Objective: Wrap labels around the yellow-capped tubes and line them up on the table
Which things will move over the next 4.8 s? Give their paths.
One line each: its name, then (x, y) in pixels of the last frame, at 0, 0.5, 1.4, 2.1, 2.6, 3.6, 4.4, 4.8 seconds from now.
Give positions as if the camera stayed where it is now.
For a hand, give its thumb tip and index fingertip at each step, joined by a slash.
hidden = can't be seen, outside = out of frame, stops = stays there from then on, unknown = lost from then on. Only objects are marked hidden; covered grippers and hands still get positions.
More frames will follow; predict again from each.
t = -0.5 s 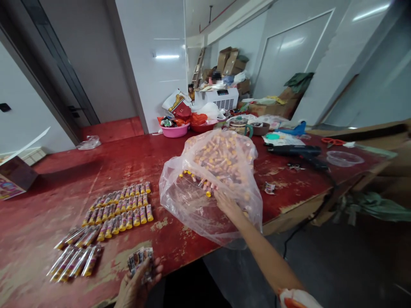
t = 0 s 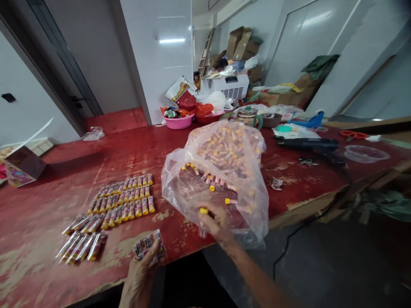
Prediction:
stack of printed label sleeves: (148, 246) (164, 242) (160, 244) (158, 244) (152, 238) (144, 245) stops
yellow-capped tube: (203, 222) (191, 252) (191, 253) (189, 252) (188, 236) (176, 242) (172, 245) (164, 244)
left hand: (161, 242)/(156, 236) (176, 241)/(176, 246) (175, 241)/(171, 243) (174, 239)/(170, 240) (164, 233)/(164, 230) (157, 235)/(157, 237) (159, 237)/(160, 240) (162, 242)/(163, 243)
right hand: (198, 214)/(194, 213) (180, 242)/(181, 250) (181, 246)/(181, 252) (180, 244)/(180, 250) (189, 232)/(187, 230) (180, 250)/(182, 241) (177, 255)/(179, 245) (170, 262)/(166, 243)

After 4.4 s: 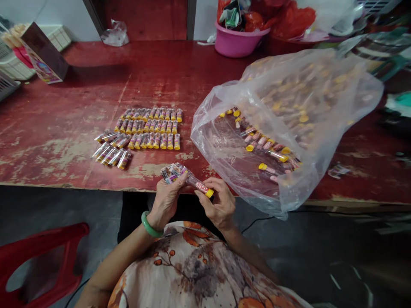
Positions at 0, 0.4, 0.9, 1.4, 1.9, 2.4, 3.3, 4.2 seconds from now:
stack of printed label sleeves: (170, 174) (171, 175) (178, 180) (180, 182) (181, 181) (182, 186) (173, 186) (129, 169)
yellow-capped tube: (198, 184) (190, 180) (193, 181) (194, 181) (193, 180) (194, 186) (186, 188) (129, 157)
left hand: (188, 174)/(185, 175) (189, 178)/(187, 179) (198, 190)/(196, 187) (200, 193)/(197, 189) (198, 190)/(197, 189) (195, 196)/(197, 197) (184, 191)/(188, 196) (136, 164)/(141, 166)
right hand: (200, 193)/(206, 187) (193, 196)/(194, 181) (204, 192)/(200, 191) (206, 192)/(202, 195) (204, 192)/(202, 187) (195, 199)/(195, 172) (189, 199)/(189, 177) (261, 167)/(256, 161)

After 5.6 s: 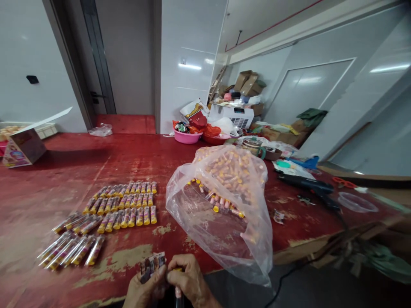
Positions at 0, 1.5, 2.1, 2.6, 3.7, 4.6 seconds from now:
stack of printed label sleeves: (152, 265) (162, 265) (156, 261) (152, 261) hidden (159, 267)
yellow-capped tube: (179, 287) (205, 282) (196, 272) (188, 273) (159, 270) (174, 261)
left hand: (164, 267)/(163, 277) (180, 261)/(174, 260) (173, 257)/(168, 259) (168, 257)/(165, 261) unknown
right hand: (170, 278)/(168, 280) (208, 269)/(204, 267) (200, 274)/(200, 266) (190, 285)/(190, 272) (174, 295)/(170, 277) (185, 275)/(180, 274)

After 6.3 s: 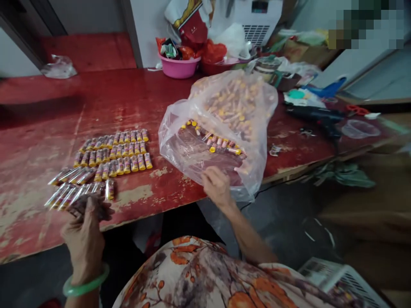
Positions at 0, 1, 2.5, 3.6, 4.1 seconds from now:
stack of printed label sleeves: (90, 208) (147, 203) (138, 202) (147, 204) (150, 207)
yellow-capped tube: hidden (177, 202) (173, 209) (164, 206) (163, 205)
left hand: (102, 200)/(105, 200) (164, 204)/(161, 199) (152, 197)/(153, 195) (160, 205)/(161, 201) (165, 209)/(166, 207)
right hand: (204, 174)/(200, 178) (167, 209)/(171, 200) (177, 213)/(169, 204) (175, 216)/(168, 206) (177, 211)/(169, 211)

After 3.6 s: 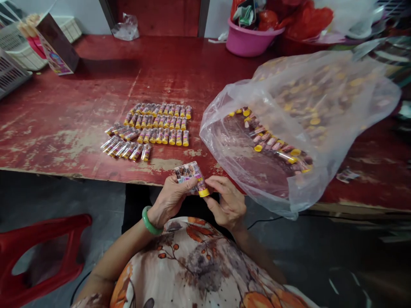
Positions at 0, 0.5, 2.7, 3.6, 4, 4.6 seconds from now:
stack of printed label sleeves: (184, 173) (185, 177) (191, 179) (181, 175) (181, 171) (182, 168)
yellow-capped tube: (200, 181) (199, 180) (153, 150) stops
yellow-capped tube: hidden hidden (271, 145) (233, 172) (212, 188) (206, 167)
left hand: (198, 179)/(196, 176) (200, 184)/(199, 183) (201, 186)/(199, 184) (192, 177)/(188, 177) (192, 173)/(187, 171) (192, 169)/(189, 169)
right hand: (208, 194)/(207, 182) (211, 190)/(204, 187) (266, 151)/(266, 141) (203, 233)/(192, 224) (205, 194)/(207, 187) (196, 169)/(203, 166)

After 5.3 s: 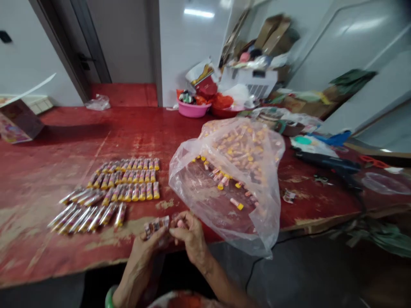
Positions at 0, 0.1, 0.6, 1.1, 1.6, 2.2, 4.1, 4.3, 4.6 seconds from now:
stack of printed label sleeves: (156, 227) (157, 226) (148, 228) (147, 233) (144, 233) (150, 237) (110, 211) (132, 220) (156, 225)
yellow-capped tube: (180, 225) (183, 221) (174, 246) (166, 242) (158, 240) (158, 234) (130, 209) stops
left hand: (169, 226)/(169, 224) (168, 226)/(168, 224) (158, 222)/(156, 223) (159, 230)/(159, 233) (157, 235)/(158, 234) (166, 242)/(166, 242) (117, 210)/(118, 211) (138, 212)/(140, 217) (169, 225)/(167, 224)
right hand: (172, 228)/(177, 223) (176, 227)/(179, 223) (178, 252)/(174, 240) (169, 249)/(171, 241) (176, 249)/(171, 236) (174, 243)/(166, 241) (216, 208)/(211, 206) (235, 201)/(233, 198) (228, 204)/(225, 197)

